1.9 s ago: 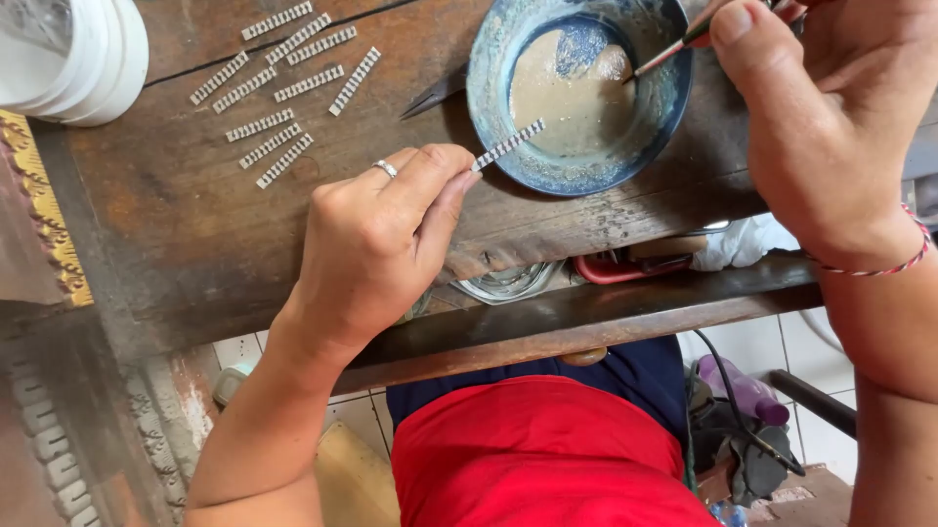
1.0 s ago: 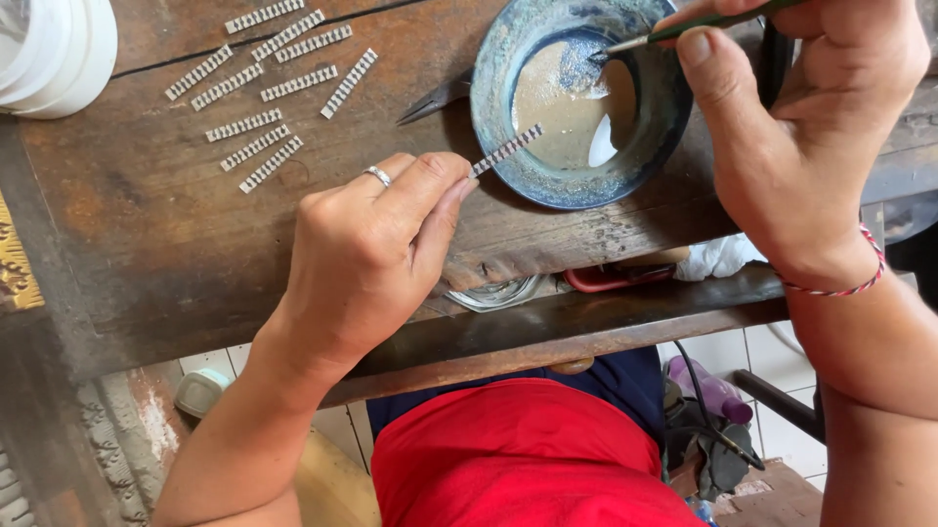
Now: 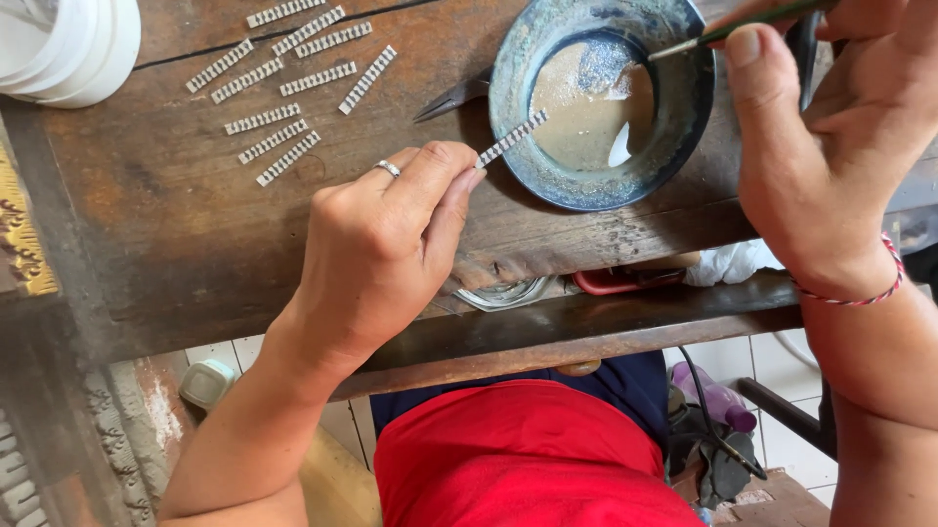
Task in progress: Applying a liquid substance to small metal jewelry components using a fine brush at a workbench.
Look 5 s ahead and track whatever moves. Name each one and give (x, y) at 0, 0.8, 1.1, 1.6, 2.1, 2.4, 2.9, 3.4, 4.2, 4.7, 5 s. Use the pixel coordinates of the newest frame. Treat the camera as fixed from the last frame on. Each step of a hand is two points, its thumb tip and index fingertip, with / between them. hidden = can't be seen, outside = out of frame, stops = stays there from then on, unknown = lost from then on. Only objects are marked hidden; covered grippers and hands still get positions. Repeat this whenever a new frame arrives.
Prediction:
small silver link strip: (511, 139) (528, 153) (527, 151) (528, 153) (527, 152) (527, 151) (527, 152) (521, 153) stops
fine green-handled brush: (744, 25) (738, 31) (737, 37) (734, 44) (732, 45) (729, 45) (723, 47) (761, 44) (762, 170) (759, 180) (754, 181)
right hand: (751, 22)/(807, 5) (730, 28)/outside (727, 33)/outside (712, 45)/outside (723, 39)/(788, 1) (720, 43)/(788, 2) (714, 43)/(777, 14) (778, 38)/outside (663, 147)/(691, 168) (650, 151)/(676, 173) (643, 150)/(669, 172)

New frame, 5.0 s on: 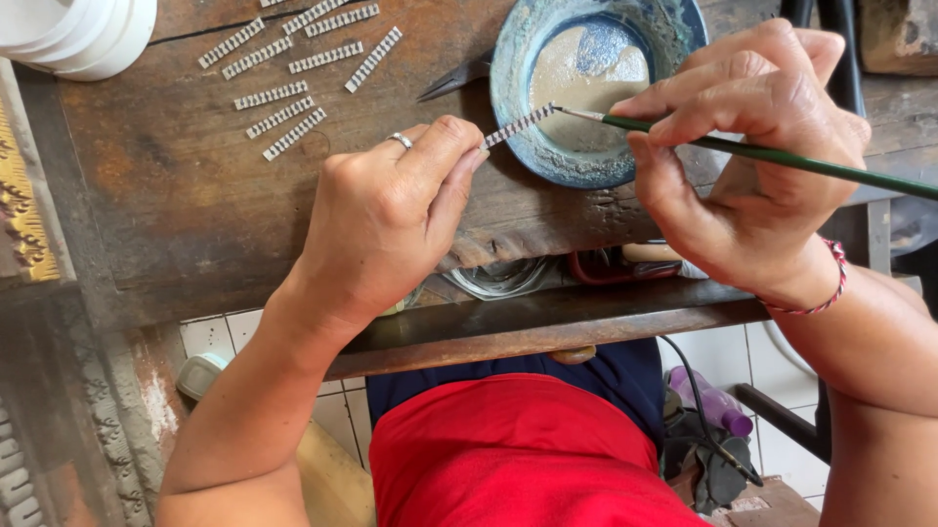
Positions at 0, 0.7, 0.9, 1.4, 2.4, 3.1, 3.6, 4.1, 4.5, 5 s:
fine green-handled brush: (743, 149) (738, 150) (740, 150) (740, 152) (739, 154) (739, 160) (740, 31) (726, 32) (728, 36) (776, 59)
right hand: (638, 122)/(663, 143) (632, 118)/(657, 139) (635, 119)/(656, 140) (639, 119)/(659, 141) (637, 123)/(659, 139) (638, 128)/(656, 140) (746, 16)/(807, 0) (713, 35)/(735, 31) (708, 41)/(730, 37) (719, 64)/(786, 50)

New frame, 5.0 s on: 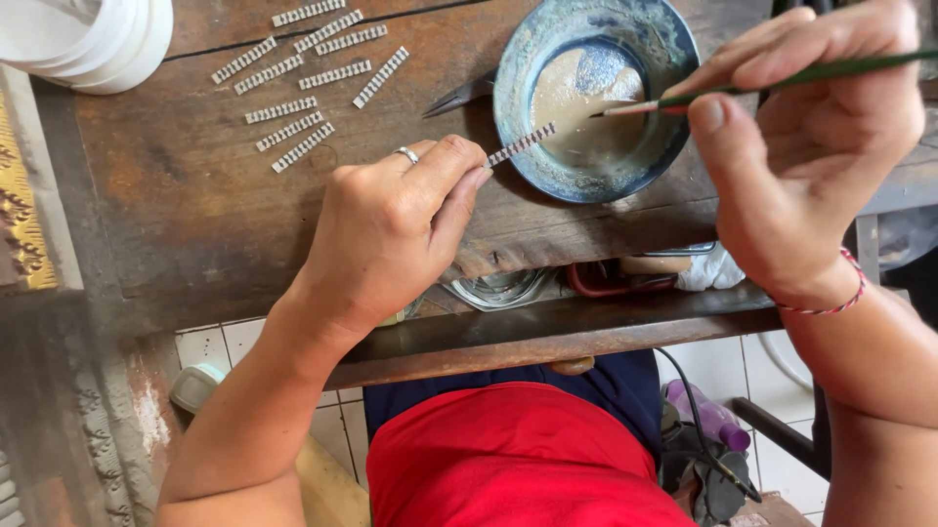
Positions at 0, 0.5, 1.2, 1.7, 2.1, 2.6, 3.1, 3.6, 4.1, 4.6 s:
fine green-handled brush: (762, 83) (747, 138) (743, 141) (745, 144) (744, 143) (750, 134) (704, 53) (704, 55) (702, 61) (752, 84)
right hand: (709, 87)/(771, 75) (653, 121)/(673, 141) (650, 127)/(673, 142) (649, 129)/(674, 143) (650, 126)/(675, 140) (668, 120)/(698, 128) (733, 50)/(833, 12) (705, 64)/(731, 65) (699, 56)/(746, 35) (721, 86)/(778, 78)

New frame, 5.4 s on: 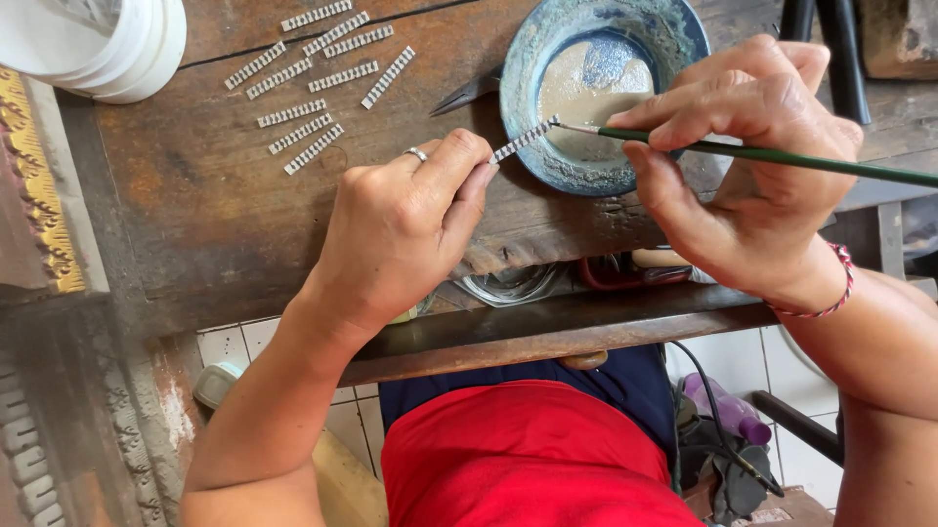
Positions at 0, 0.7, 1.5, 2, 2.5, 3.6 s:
fine green-handled brush: (747, 152) (743, 155) (738, 156) (737, 159) (736, 163) (702, 51)
right hand: (634, 130)/(663, 144) (631, 128)/(658, 150) (631, 126)/(660, 147) (631, 134)/(656, 156) (632, 131)/(657, 153) (715, 39)/(747, 32)

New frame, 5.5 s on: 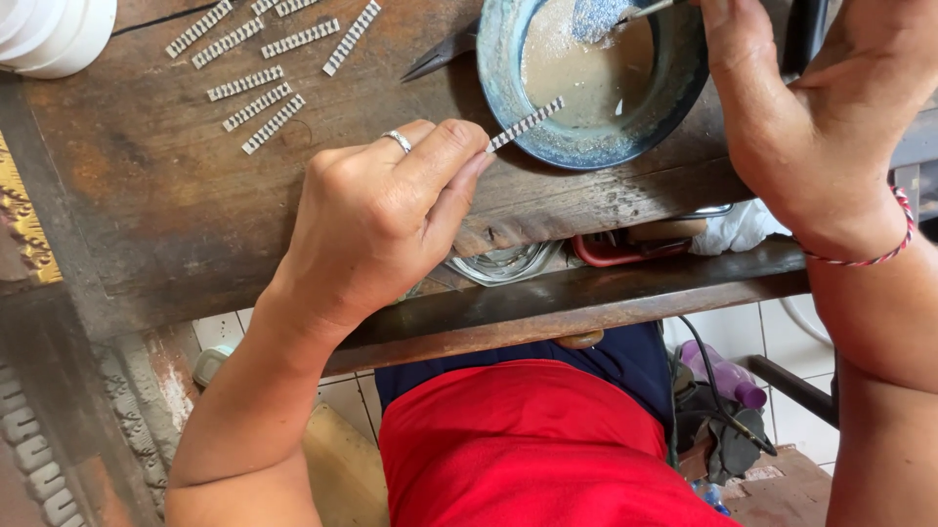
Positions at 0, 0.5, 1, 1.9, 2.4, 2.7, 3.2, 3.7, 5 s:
fine green-handled brush: hidden hidden hidden outside (751, 138) (744, 140) (741, 140) (739, 144) (734, 149)

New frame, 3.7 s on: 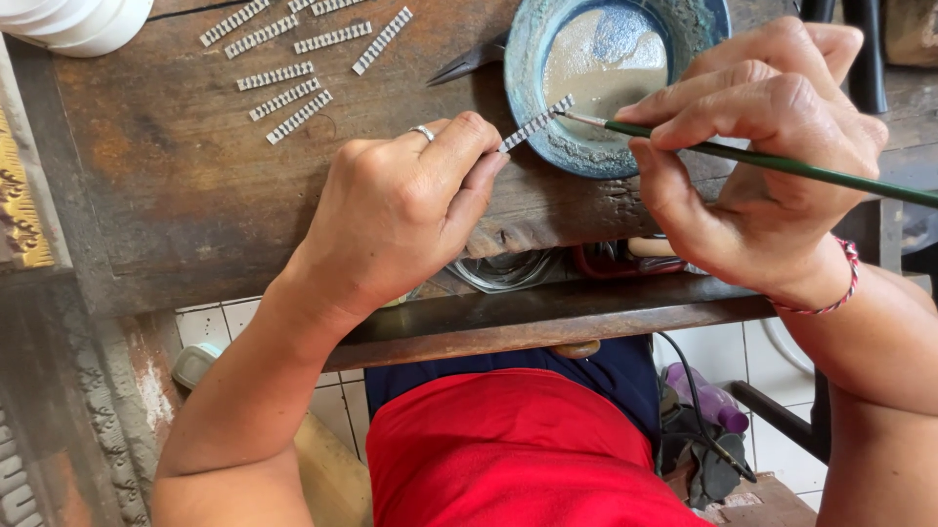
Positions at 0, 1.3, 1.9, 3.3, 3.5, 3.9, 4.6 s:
fine green-handled brush: (750, 158) (746, 163) (746, 164) hidden hidden hidden (727, 28)

